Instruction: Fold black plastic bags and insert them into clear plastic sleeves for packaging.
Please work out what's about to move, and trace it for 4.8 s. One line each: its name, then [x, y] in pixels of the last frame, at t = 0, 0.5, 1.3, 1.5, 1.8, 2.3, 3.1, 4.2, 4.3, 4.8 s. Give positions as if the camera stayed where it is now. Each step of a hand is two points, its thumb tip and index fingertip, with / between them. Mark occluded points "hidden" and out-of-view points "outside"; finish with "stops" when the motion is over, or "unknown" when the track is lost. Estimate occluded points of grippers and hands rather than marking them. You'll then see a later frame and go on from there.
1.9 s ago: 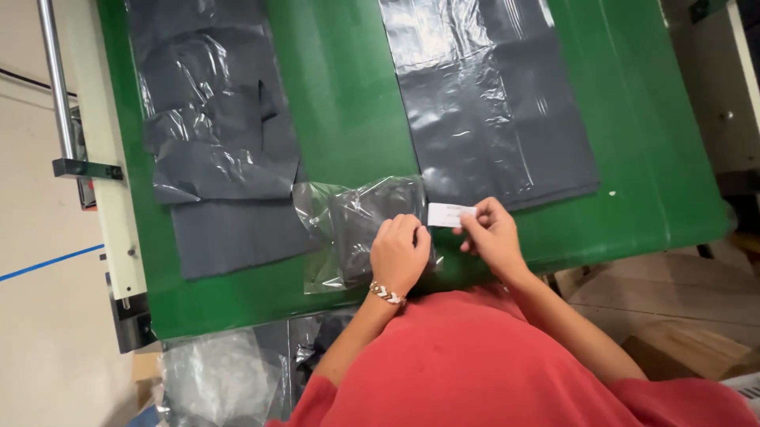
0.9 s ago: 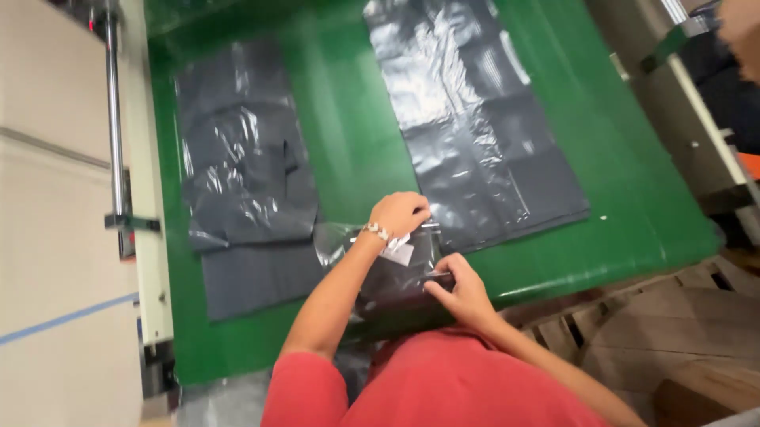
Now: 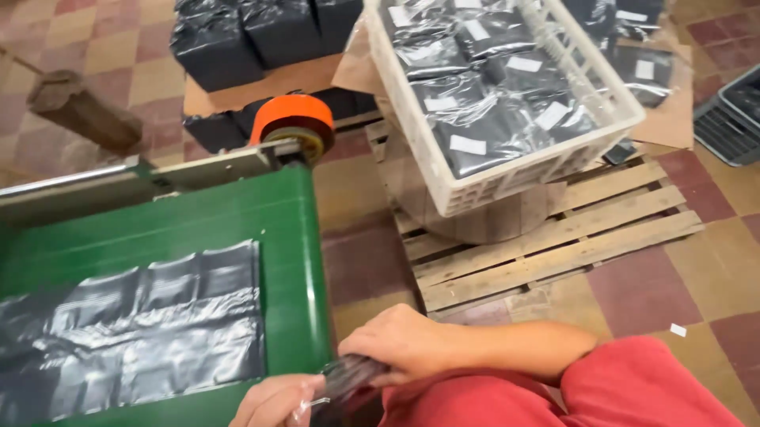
black bag pack in clear sleeve: [347, 382] [553, 91] [546, 116] [546, 116] hidden hidden hidden hidden hidden hidden
small white paper label: [432, 221] [556, 80] [546, 107] [546, 107] hidden hidden hidden hidden hidden hidden
smooth stack of black plastic bags: [125, 338] [125, 338] [125, 338] [125, 338] [125, 338] [124, 349] [135, 349] [182, 345] [176, 346] [176, 338]
left hand: [304, 393]/[312, 389] [501, 187]/[501, 192] [429, 276]/[425, 276] [355, 330]/[345, 328] [286, 351]/[251, 359] [284, 350]/[243, 360] [262, 383]/[257, 390] [118, 412]/outside [120, 405]/outside [139, 361]/[149, 345]
right hand: [371, 383]/[344, 355] [578, 91]/[597, 66] [490, 151]/[488, 118] [366, 260]/[347, 234] [239, 271]/[241, 244] [233, 268]/[239, 244] [221, 268]/[215, 277] [135, 298]/[120, 280] [126, 310]/[97, 291] [114, 321]/[99, 316]

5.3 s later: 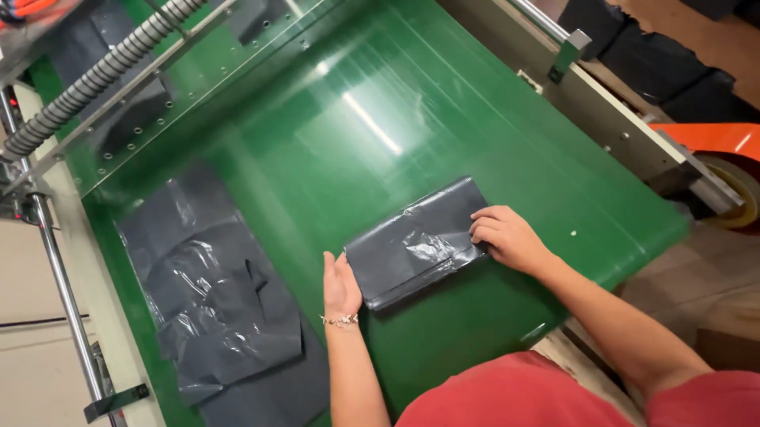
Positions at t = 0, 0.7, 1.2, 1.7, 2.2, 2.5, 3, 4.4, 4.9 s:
smooth stack of black plastic bags: [416, 243] [415, 241] [450, 276] [463, 255] stops
rumpled stack of black plastic bags: [220, 302] [220, 302] [220, 302] [220, 302] [227, 306] [210, 329] [206, 322] [207, 334] [224, 310]
left hand: [329, 251]/[358, 238] [426, 283]/[389, 246] [442, 298]/[442, 305] [430, 268]/[416, 266] [237, 319]/[236, 312] [219, 375]/[219, 370] outside [241, 408]/[218, 386] [257, 339]/[222, 326]
right hand: [484, 240]/[479, 243] [425, 232]/[423, 191] [478, 324]/[455, 314] [506, 266]/[512, 261] [310, 329]/[288, 325] [249, 311]/[228, 310] [230, 325]/[229, 321] [302, 361]/[301, 343] [289, 324]/[314, 309]

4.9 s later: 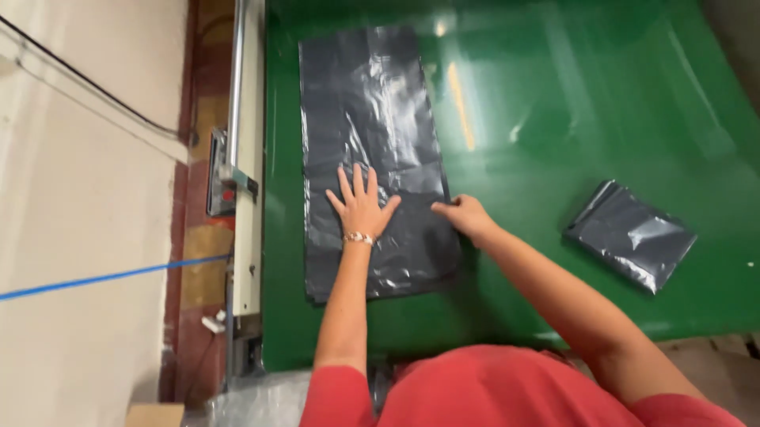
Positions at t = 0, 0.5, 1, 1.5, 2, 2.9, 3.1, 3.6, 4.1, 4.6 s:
rumpled stack of black plastic bags: [372, 164] [373, 176] [448, 246] [451, 245] [459, 231] [456, 217] [458, 236] [457, 248] [460, 244] [472, 247]
left hand: [400, 202]/[373, 173] [424, 289]/[402, 244] [398, 363]/[405, 352] [398, 178]/[390, 175] [392, 191]/[388, 187] [451, 202]/[453, 198] [386, 194]/[427, 204] [403, 248]/[383, 238] [463, 252]/[433, 221] [452, 309]/[447, 310]
right hand: [430, 208]/[447, 211] [426, 221]/[436, 173] [554, 259]/[525, 287] [519, 161]/[490, 185] [510, 184]/[514, 178] [475, 157]/[473, 138] [491, 187]/[491, 176] [534, 259]/[522, 241] [458, 247]/[459, 206] [464, 311]/[450, 278]

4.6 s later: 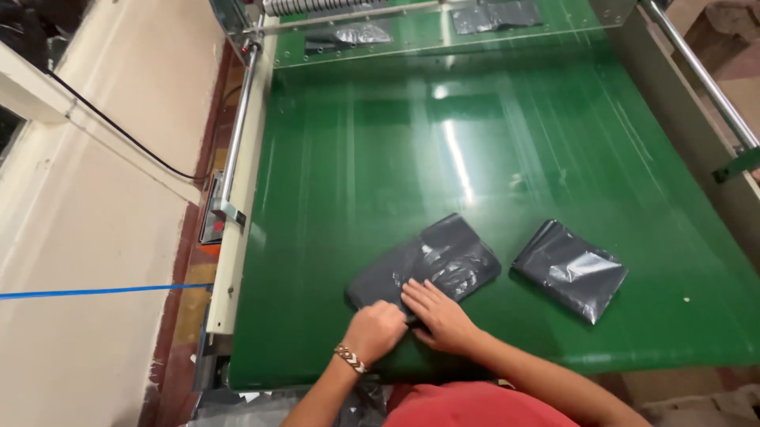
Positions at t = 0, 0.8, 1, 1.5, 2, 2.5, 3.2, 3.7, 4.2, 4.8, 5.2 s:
rumpled stack of black plastic bags: [425, 270] [455, 286] [463, 287] [599, 270] [584, 275] [511, 306] [463, 288] [477, 275] [464, 283] [396, 348] [396, 348]
left hand: [404, 326]/[399, 327] [427, 270]/[404, 270] [439, 269]/[419, 262] [568, 248]/[547, 243] [575, 245]/[541, 236] [506, 280]/[482, 265] outside outside outside outside outside
right hand: [416, 331]/[403, 298] [482, 299]/[478, 296] [486, 311]/[488, 299] [604, 285]/[631, 263] [601, 278]/[624, 251] [520, 289]/[509, 268] [468, 279]/[470, 272] [483, 271]/[487, 264] [471, 278]/[464, 260] outside outside

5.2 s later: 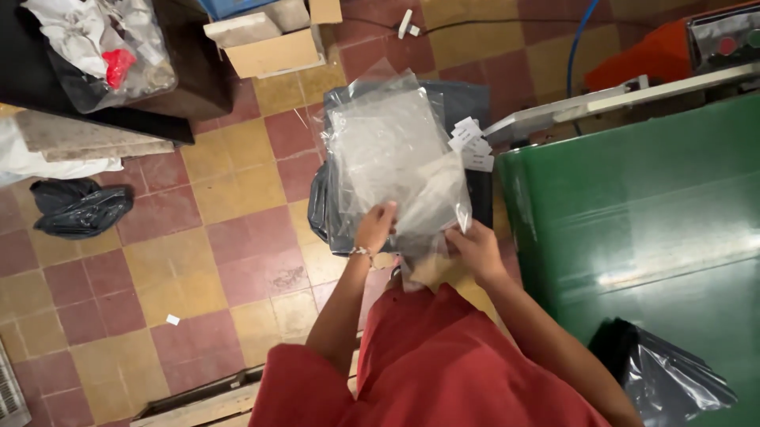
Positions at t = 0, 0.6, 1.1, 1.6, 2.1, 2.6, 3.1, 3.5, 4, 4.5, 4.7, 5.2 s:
rumpled stack of black plastic bags: [667, 377] [667, 377] [661, 404] [664, 416] outside outside outside outside outside [651, 426] [649, 416] [639, 393]
smooth clear plastic sleeve: [430, 213] [617, 257] [669, 263] [669, 263] [669, 263] [669, 263] [660, 279] outside [721, 313] [755, 330] [758, 326] [758, 323]
crinkled clear plastic sleeve: [435, 208] [667, 292] [713, 335] [713, 335] [646, 280] [729, 387] [713, 365] stops
left hand: [397, 204]/[395, 211] [552, 246]/[551, 218] [542, 265]/[523, 241] [576, 217]/[588, 205] [644, 281]/[642, 277] [659, 419]/[664, 403] [605, 306]/[606, 296] [729, 287]/[732, 287] [623, 328]/[627, 325] [664, 349]/[660, 333] [662, 359]/[666, 335] [663, 364]/[678, 360]
right hand: [447, 234]/[452, 235] [680, 316]/[700, 306] [646, 412]/outside [637, 411]/[650, 410] outside outside outside outside outside [640, 425]/[634, 414] [643, 404]/[634, 393] [635, 382]/[636, 369]

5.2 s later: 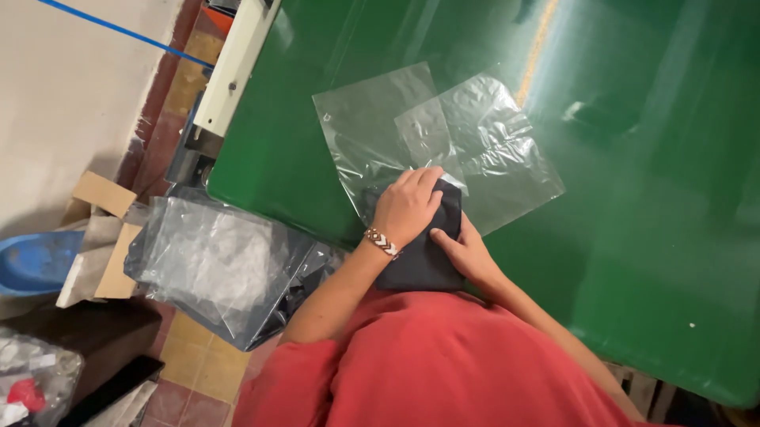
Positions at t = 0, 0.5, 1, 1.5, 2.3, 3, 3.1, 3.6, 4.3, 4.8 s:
rumpled stack of black plastic bags: [418, 241] [545, 251] [583, 291] [585, 277] [514, 279] [507, 268] [492, 261] [463, 259] [440, 258] [423, 233]
smooth clear plastic sleeve: [382, 136] [438, 150] [462, 161] [471, 164] [408, 165] [397, 172] [397, 174] [389, 178] [407, 180] [405, 167]
left hand: [439, 193]/[440, 182] [419, 196]/[413, 182] [423, 187]/[406, 183] [465, 212]/[460, 207] [428, 202]/[422, 202] [424, 220]/[425, 220] [428, 221]/[429, 216] [434, 211]/[428, 203] [461, 203]/[457, 207] [367, 223]/[366, 223]
right hand: [427, 230]/[437, 213] [564, 249]/[569, 237] [605, 293]/[610, 287] [607, 283]/[612, 279] [535, 273]/[539, 262] [530, 265]/[536, 255] [515, 256]/[521, 245] [477, 255]/[483, 237] [440, 225]/[449, 203] [459, 201]/[471, 201]

